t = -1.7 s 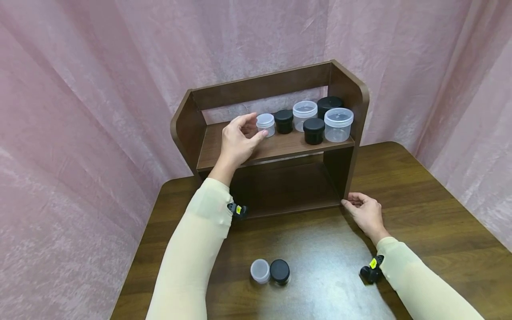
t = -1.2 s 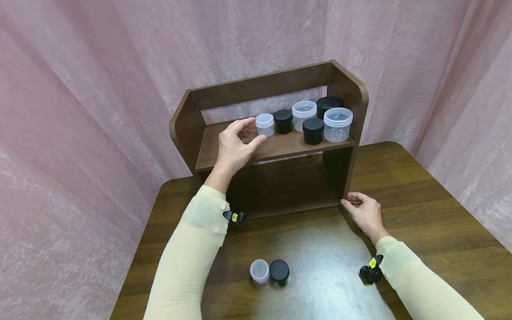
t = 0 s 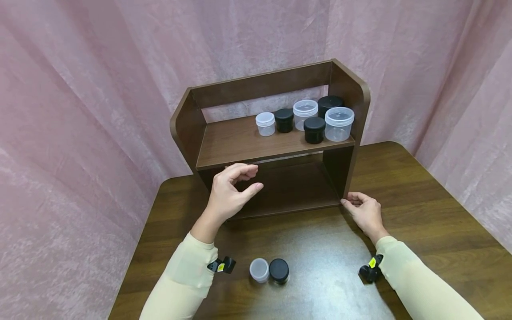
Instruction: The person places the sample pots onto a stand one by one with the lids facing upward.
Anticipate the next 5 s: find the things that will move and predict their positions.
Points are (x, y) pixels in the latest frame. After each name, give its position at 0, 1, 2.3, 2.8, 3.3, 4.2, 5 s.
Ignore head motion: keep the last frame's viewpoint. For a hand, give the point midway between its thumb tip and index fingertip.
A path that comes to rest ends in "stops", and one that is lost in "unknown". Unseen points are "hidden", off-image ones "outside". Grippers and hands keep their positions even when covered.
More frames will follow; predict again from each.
small clear plastic pot: (259, 270) (259, 270) (259, 270) (257, 267) (253, 258) (249, 243) (249, 234)
left hand: (257, 177) (259, 256) (260, 268) (258, 264) (254, 254) (250, 237) (250, 229)

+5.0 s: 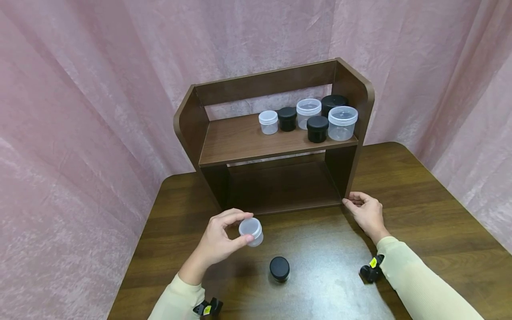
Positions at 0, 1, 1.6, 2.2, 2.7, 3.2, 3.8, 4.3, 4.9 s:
small clear plastic pot: (251, 231) (258, 218) (263, 199) (269, 174) (266, 160) (265, 152) (271, 140) (276, 136) (291, 133)
left hand: (251, 227) (258, 214) (263, 195) (268, 170) (264, 155) (263, 145) (271, 135) (276, 130) (291, 127)

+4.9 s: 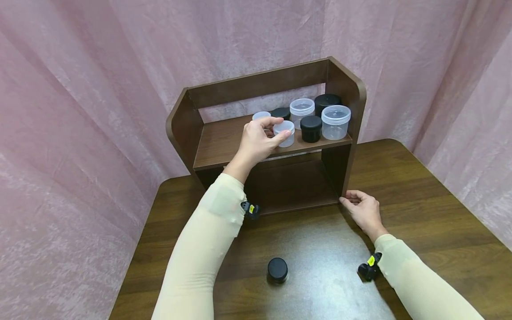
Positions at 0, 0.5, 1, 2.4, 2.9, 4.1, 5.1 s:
left hand: (284, 128) (289, 127) (290, 126) (278, 134) (277, 150) (272, 186) (273, 223)

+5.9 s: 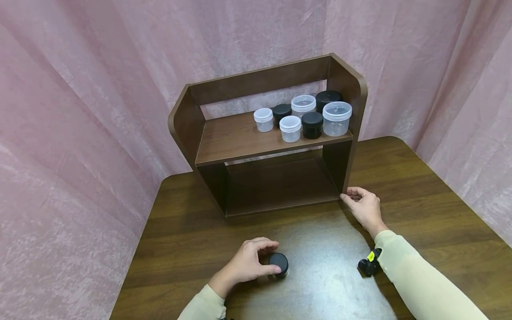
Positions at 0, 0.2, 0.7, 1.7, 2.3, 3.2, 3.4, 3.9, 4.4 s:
small black plastic pot: (278, 265) (278, 265) (278, 265) (276, 260) (275, 253) (272, 244) (271, 242) (265, 236) (256, 225)
left hand: (277, 256) (278, 257) (280, 261) (278, 256) (277, 250) (274, 242) (274, 241) (268, 233) (258, 222)

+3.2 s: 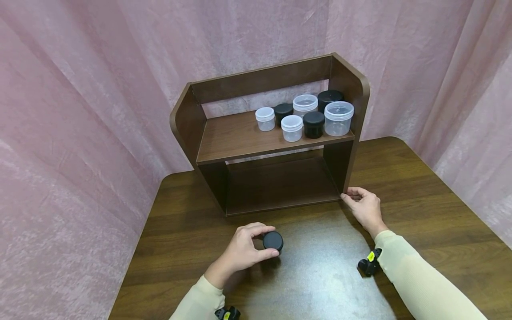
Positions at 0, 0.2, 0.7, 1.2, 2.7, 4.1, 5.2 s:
small black plastic pot: (273, 243) (272, 241) (266, 234) (258, 224) (249, 210) (256, 152) (267, 133)
left hand: (275, 241) (275, 240) (268, 232) (259, 221) (250, 208) (256, 147) (267, 126)

